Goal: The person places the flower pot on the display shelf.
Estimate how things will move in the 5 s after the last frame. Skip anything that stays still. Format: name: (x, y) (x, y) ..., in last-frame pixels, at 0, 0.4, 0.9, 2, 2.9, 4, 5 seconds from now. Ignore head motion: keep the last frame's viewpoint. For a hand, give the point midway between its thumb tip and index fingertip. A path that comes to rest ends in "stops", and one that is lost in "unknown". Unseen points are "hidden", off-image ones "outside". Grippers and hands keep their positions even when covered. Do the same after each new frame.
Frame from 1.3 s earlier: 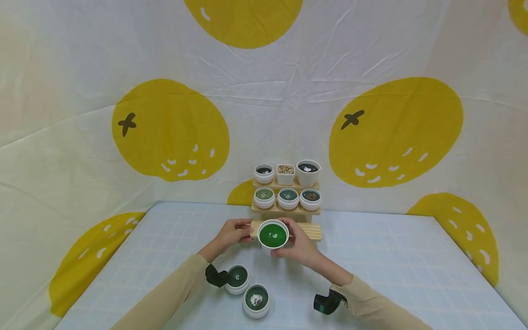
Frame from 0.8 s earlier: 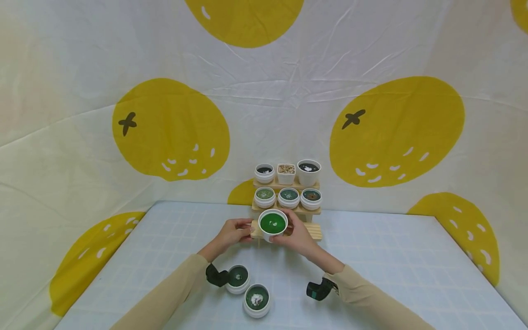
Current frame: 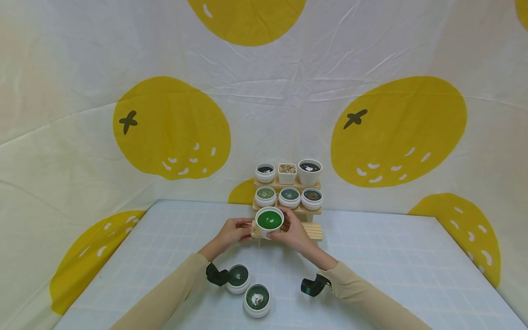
right hand: (269, 222) (268, 222) (268, 222) (267, 225) (274, 229) (267, 274) (256, 300)

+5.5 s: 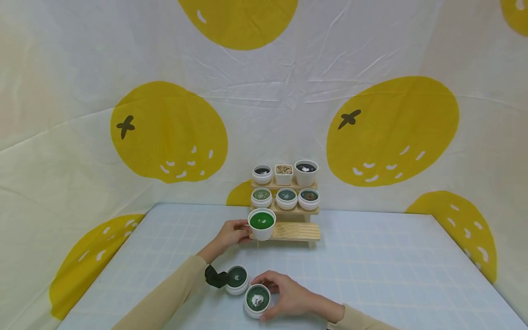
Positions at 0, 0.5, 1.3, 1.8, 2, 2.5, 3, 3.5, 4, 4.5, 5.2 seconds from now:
small white pot with green, white-marked filling: (257, 301) (269, 286) (289, 248) (290, 233) (290, 229) (288, 227) stops
right hand: (255, 302) (266, 288) (286, 250) (289, 233) (289, 230) (289, 227) (288, 226) (291, 228) (287, 235) (286, 234) (290, 228)

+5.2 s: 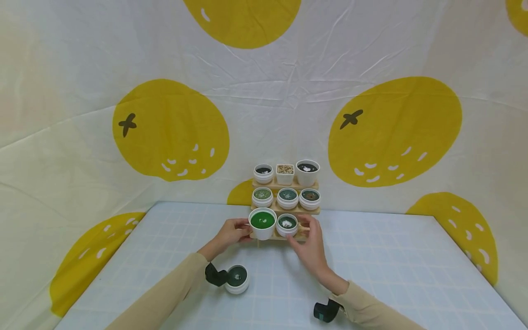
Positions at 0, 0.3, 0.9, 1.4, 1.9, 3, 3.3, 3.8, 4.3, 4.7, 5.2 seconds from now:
small white pot with dark green filling: (237, 279) (237, 279) (237, 279) (237, 279) (237, 279) (237, 278) (238, 278) (246, 279) (255, 278) (261, 277) (273, 272)
right hand: (291, 228) (284, 235) (261, 256) (247, 273) (242, 280) (236, 281) (236, 281) (244, 282) (254, 282) (259, 280) (271, 275)

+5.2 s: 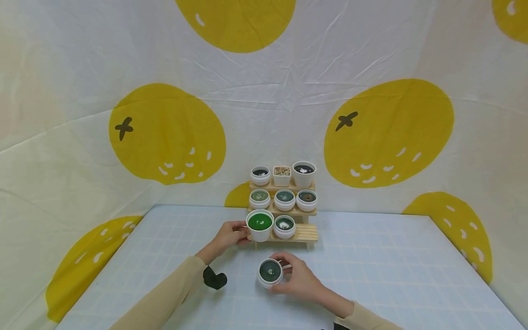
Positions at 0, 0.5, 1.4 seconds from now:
small white pot with dark green filling: (271, 273) (295, 258) (315, 235)
right hand: (269, 277) (293, 261) (314, 236)

